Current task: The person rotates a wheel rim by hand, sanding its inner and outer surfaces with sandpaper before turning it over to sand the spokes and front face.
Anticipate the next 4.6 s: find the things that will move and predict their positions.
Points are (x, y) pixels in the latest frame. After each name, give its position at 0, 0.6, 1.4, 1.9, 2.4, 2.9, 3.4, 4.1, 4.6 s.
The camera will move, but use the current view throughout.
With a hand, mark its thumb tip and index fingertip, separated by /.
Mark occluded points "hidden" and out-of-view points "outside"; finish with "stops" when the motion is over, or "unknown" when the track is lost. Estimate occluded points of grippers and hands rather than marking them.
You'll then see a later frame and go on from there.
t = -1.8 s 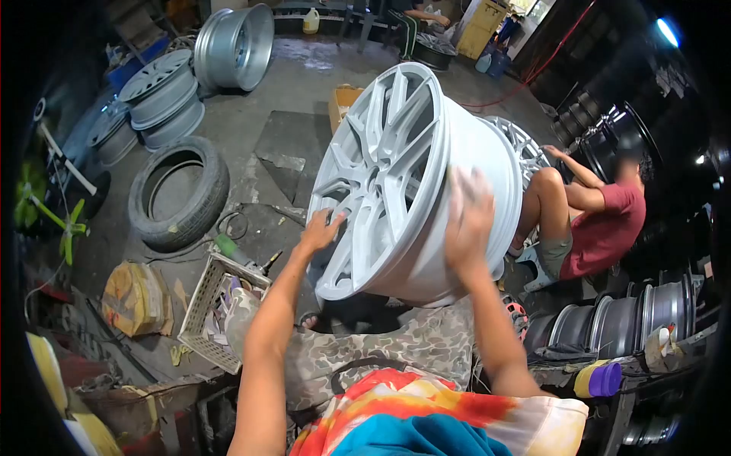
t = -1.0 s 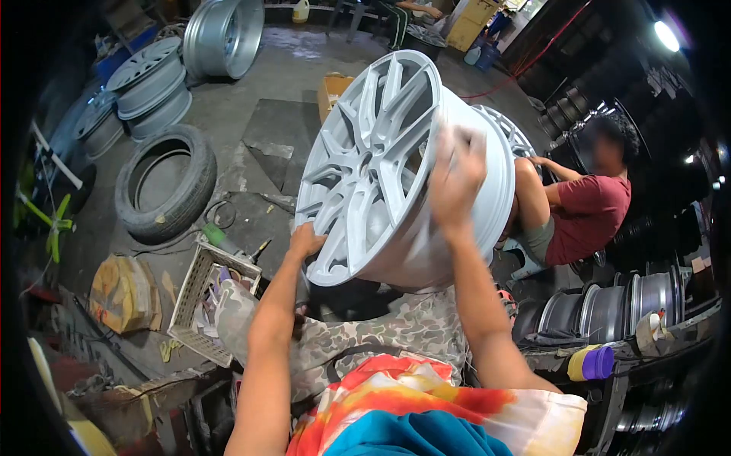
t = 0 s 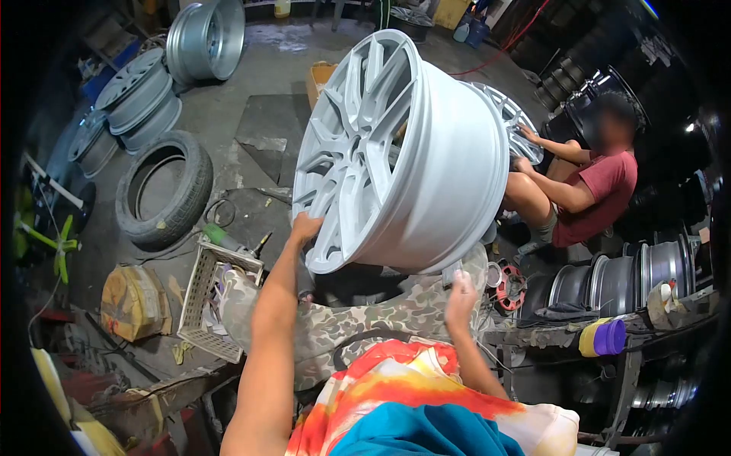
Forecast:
light gray split-spoke wheel rim: (400, 157) (400, 159) (402, 170) (450, 168) (445, 166) (440, 165) (445, 165) (445, 168) (445, 175)
small gray sandpaper piece: (452, 274) (476, 251) (452, 90) (471, 161) (415, 237) (421, 62) (482, 161) (492, 199) (486, 221)
left hand: (326, 214)/(317, 213) (333, 228)/(320, 227) (328, 209)/(322, 217) (448, 74)/(421, 72) (432, 88)/(411, 86) (426, 85)/(410, 85) (430, 84)/(413, 85) stops
right hand: (462, 270)/(457, 274) (477, 240)/(471, 244) (450, 98)/(447, 95) (475, 176)/(472, 160) (420, 243)/(422, 233) (420, 57)/(423, 66) (477, 175)/(479, 157) (483, 208)/(486, 190) (477, 230)/(488, 213)

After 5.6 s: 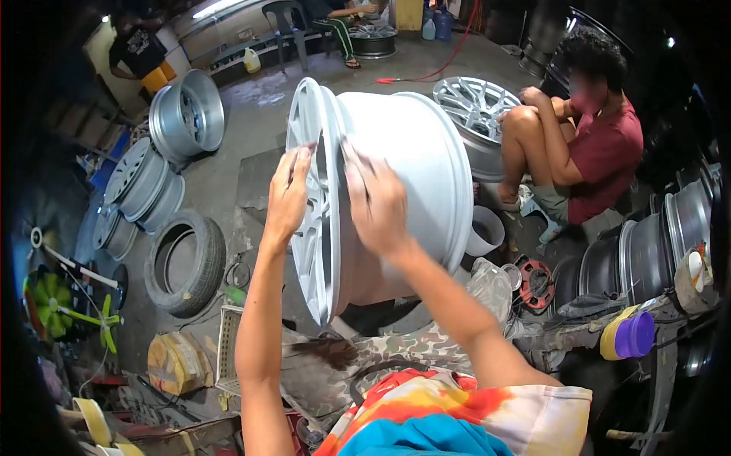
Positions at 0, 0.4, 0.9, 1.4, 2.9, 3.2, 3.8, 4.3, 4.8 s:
small gray sandpaper piece: (346, 149) (341, 132) (310, 80) (344, 309) (406, 144) (368, 125) (419, 110) (415, 249) (442, 121)
left hand: (303, 152)/(312, 146) (310, 250)/(306, 251) (312, 264)/(321, 274) (318, 268)/(322, 276) (343, 281)/(337, 288) (340, 278)/(344, 284) (339, 274)/(351, 282) (344, 275)/(353, 282) (347, 273)/(356, 286)
right hand: (352, 169)/(347, 147) (338, 139)/(336, 132) (307, 80)/(311, 82) (353, 314)/(343, 300) (415, 150)/(412, 140) (378, 133)/(376, 124) (412, 112)/(414, 106) (413, 257)/(407, 238) (440, 122)/(438, 118)

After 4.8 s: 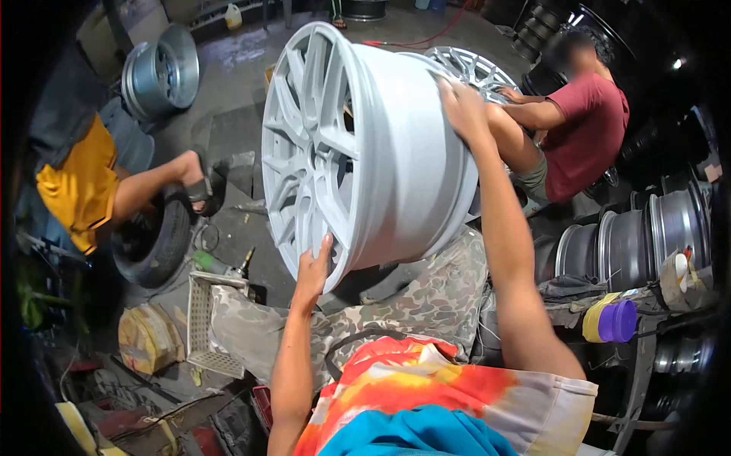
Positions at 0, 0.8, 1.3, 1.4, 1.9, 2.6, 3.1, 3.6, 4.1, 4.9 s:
small gray sandpaper piece: (443, 83) (419, 54) (467, 183) (439, 248) (391, 294) (435, 258) (456, 238) (366, 310) (219, 400) hidden
left hand: (327, 236)/(335, 250) (325, 231)/(334, 250) (325, 232)/(332, 254) (324, 233)/(330, 253) (307, 287)/(312, 295) (327, 280)/(320, 287) (316, 282)/(310, 290) (347, 331)/(340, 323) (222, 389)/(218, 390) (280, 321)/(293, 288)
right hand: (442, 84)/(439, 80) (412, 52)/(414, 52) (462, 188)/(464, 169) (432, 249)/(438, 232) (405, 282)/(399, 288) (425, 251)/(435, 256) (443, 233)/(451, 238) (358, 324)/(368, 309) (346, 321)/(346, 314) (272, 289)/(255, 289)

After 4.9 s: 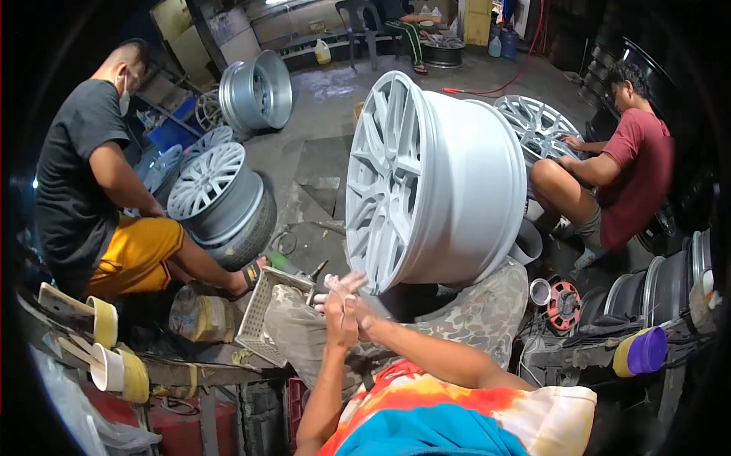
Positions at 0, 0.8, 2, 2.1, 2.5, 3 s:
light gray split-spoke wheel rim: (434, 186) (431, 186) (437, 205) (437, 206) (436, 212) (431, 210)
left hand: (340, 294)/(357, 278) (388, 245)/(385, 245) (377, 198)/(390, 210) (358, 193)/(373, 203) (301, 324)/(308, 332) (299, 268)/(308, 278)
right hand: (339, 275)/(322, 279) (404, 87)/(402, 79) (401, 88)/(406, 76) (404, 90)/(409, 79) (396, 86)/(407, 81) (395, 83)/(405, 79)

